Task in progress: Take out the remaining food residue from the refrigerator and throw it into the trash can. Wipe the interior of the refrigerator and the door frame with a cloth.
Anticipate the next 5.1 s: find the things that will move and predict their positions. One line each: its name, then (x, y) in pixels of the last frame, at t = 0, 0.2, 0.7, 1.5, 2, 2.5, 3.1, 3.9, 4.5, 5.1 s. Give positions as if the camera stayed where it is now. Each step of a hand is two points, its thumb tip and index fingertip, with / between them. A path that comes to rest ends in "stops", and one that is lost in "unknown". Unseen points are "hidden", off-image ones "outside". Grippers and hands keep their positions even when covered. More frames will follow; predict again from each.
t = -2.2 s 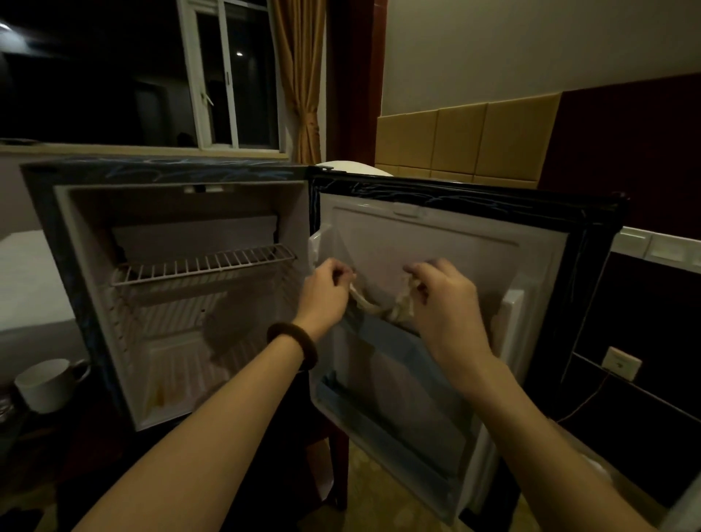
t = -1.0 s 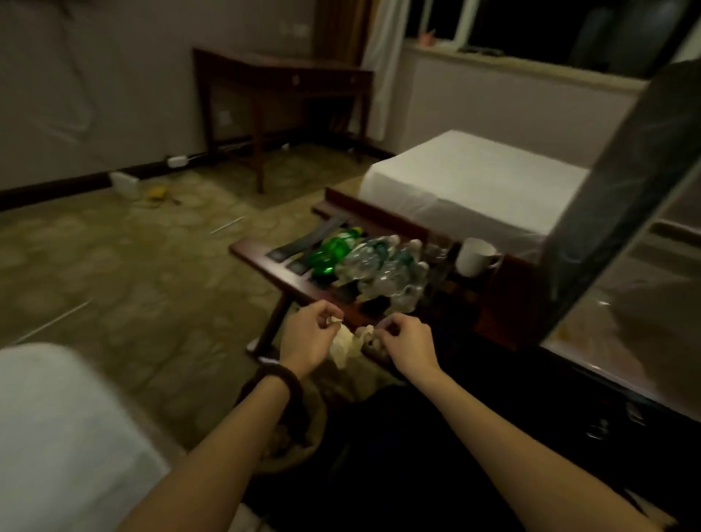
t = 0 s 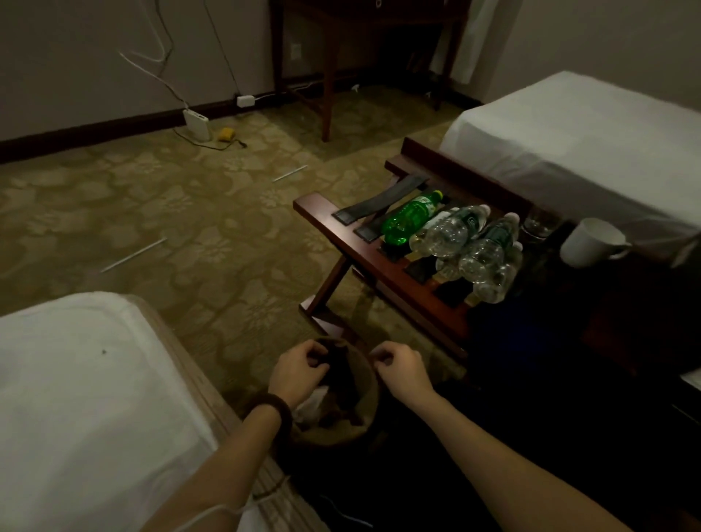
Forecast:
dark blue cloth: (524, 338) (524, 338) (516, 341) outside outside outside outside outside outside outside
left hand: (326, 362)/(328, 350) (346, 350)/(352, 339) (494, 341)/(482, 319) outside outside outside outside outside outside outside
right hand: (377, 358)/(368, 353) (401, 349)/(390, 344) (531, 339)/(559, 335) outside outside outside outside outside outside outside

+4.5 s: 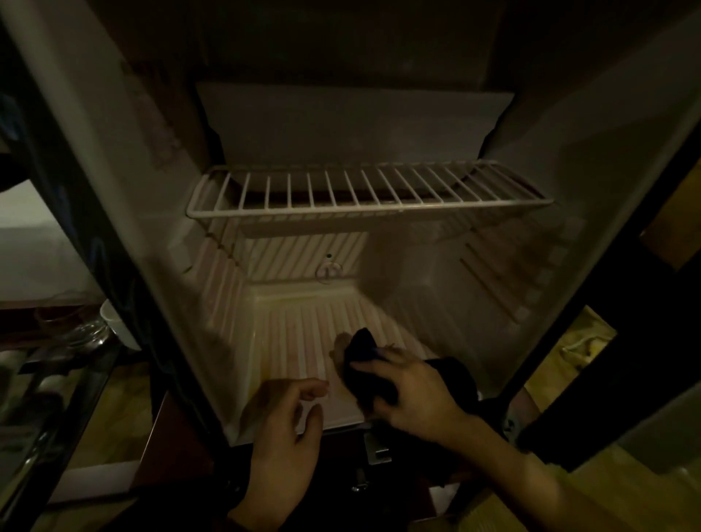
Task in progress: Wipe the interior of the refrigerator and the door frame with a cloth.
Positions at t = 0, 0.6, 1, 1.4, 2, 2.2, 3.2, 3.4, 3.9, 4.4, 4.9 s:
dark blue cloth: (400, 375) (378, 364) (318, 382) (433, 341) (298, 387) (300, 365) (302, 402) (302, 354) (370, 329) (319, 335) (330, 373)
mini fridge door: (635, 378) (521, 431) stops
left hand: (314, 405)/(330, 392) (291, 421)/(308, 412) (289, 437)/(306, 414) (303, 453)/(311, 420) (234, 453)/(240, 442) (202, 454)/(202, 449) (242, 400)/(209, 390) (241, 400)/(202, 387) (240, 402)/(200, 385) (238, 402)/(201, 389) (249, 402)/(205, 372)
right hand: (372, 394)/(351, 357) (356, 365)/(340, 329) (277, 404)/(269, 359) (403, 321)/(408, 295) (258, 387)/(250, 344) (257, 351)/(255, 316) (268, 418)/(242, 379) (262, 337)/(254, 305) (334, 304)/(335, 292) (279, 321)/(284, 301) (313, 399)/(287, 365)

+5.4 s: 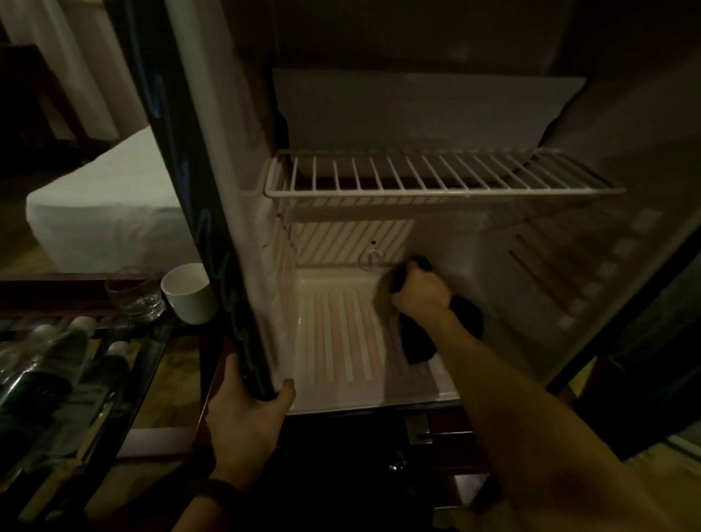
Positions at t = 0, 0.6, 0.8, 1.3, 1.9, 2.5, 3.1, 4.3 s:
dark blue cloth: (429, 313) (465, 313) (436, 352) (300, 308) (291, 301) (318, 312) (353, 330) (335, 332)
left hand: (292, 377)/(260, 348) (293, 377)/(260, 345) (292, 376)/(261, 346) (274, 384)/(252, 334) (267, 389)/(269, 352) (295, 382)/(267, 357) (277, 325)/(226, 268) (281, 317)/(236, 275)
right hand: (396, 290)/(410, 269) (439, 289)/(455, 275) (394, 331)/(398, 302) (278, 301)/(292, 253) (263, 286)/(280, 245) (292, 266)/(292, 220) (315, 359)/(286, 300) (296, 336)/(293, 278)

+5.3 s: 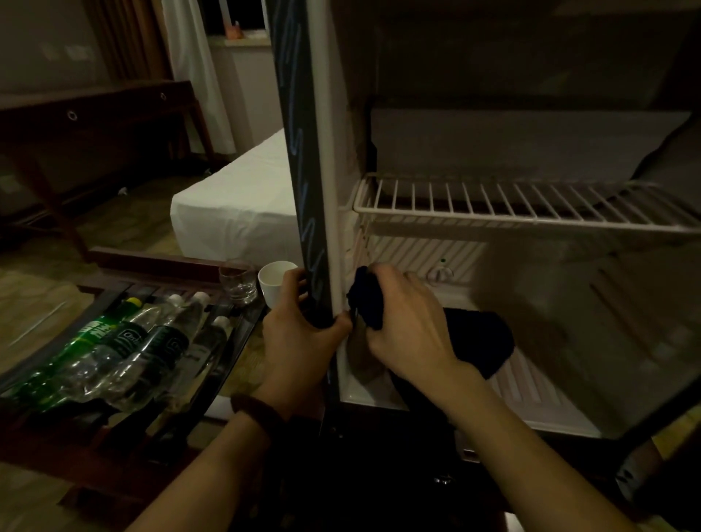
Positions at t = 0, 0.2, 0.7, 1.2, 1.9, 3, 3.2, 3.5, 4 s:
dark blue cloth: (422, 335) (386, 330) (385, 328) (397, 325) (398, 310) (387, 323) (390, 324) (395, 293) (390, 311)
right hand: (372, 323)/(366, 272) (368, 323)/(365, 277) (368, 338)/(360, 288) (368, 302)/(363, 260) (370, 279)/(378, 250) (376, 310)/(371, 274) (372, 303)/(355, 270) (384, 273)/(375, 240) (389, 282)/(378, 253)

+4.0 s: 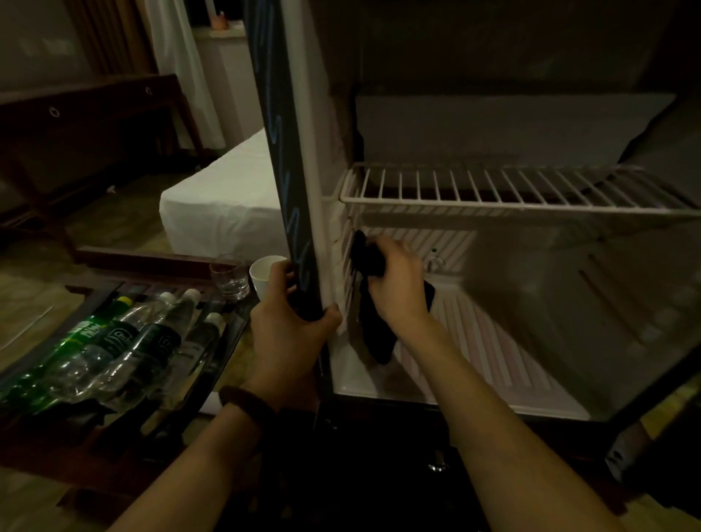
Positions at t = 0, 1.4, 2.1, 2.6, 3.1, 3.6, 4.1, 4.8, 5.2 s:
dark blue cloth: (381, 302) (390, 302) (360, 275) (365, 289) (443, 339) (555, 336) (567, 346) (624, 329) (579, 297)
left hand: (342, 303)/(311, 262) (343, 304)/(312, 262) (339, 303)/(315, 265) (341, 307)/(319, 272) (397, 346)/(368, 304) (541, 332)/(534, 276) (556, 329)/(565, 283) (619, 298)/(622, 260) (578, 237)/(573, 226)
right hand: (379, 273)/(367, 244) (376, 273)/(364, 266) (346, 254)/(346, 232) (363, 247)/(359, 216) (445, 327)/(457, 306) (572, 334)/(567, 307) outside outside outside

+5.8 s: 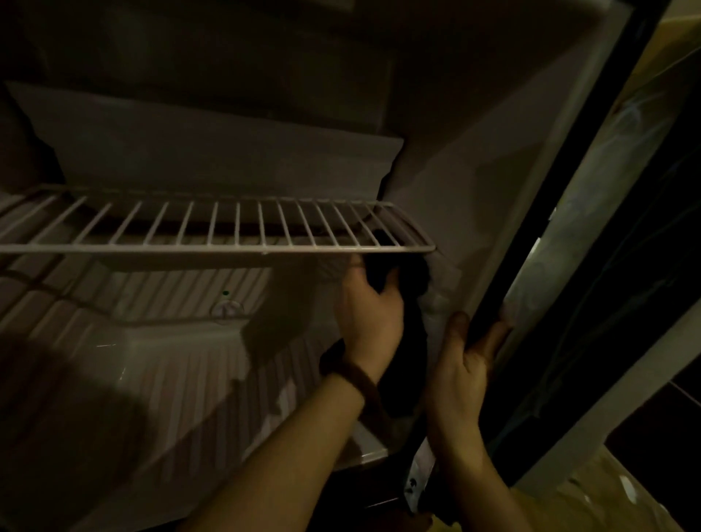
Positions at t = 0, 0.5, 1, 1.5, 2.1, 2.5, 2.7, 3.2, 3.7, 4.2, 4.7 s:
dark blue cloth: (396, 324) (416, 329) (371, 321) (416, 326) (395, 308) (401, 319) (405, 325) (391, 310) (406, 312) (399, 316) (397, 364)
left hand: (393, 265)/(377, 246) (430, 329)/(439, 298) (378, 251)/(366, 244) (408, 279)/(411, 246) (381, 226)/(382, 231) unknown
right hand: (464, 314)/(495, 281) (458, 310)/(492, 279) (458, 304)/(495, 289) (453, 303)/(489, 281) (460, 313)/(499, 283) unknown

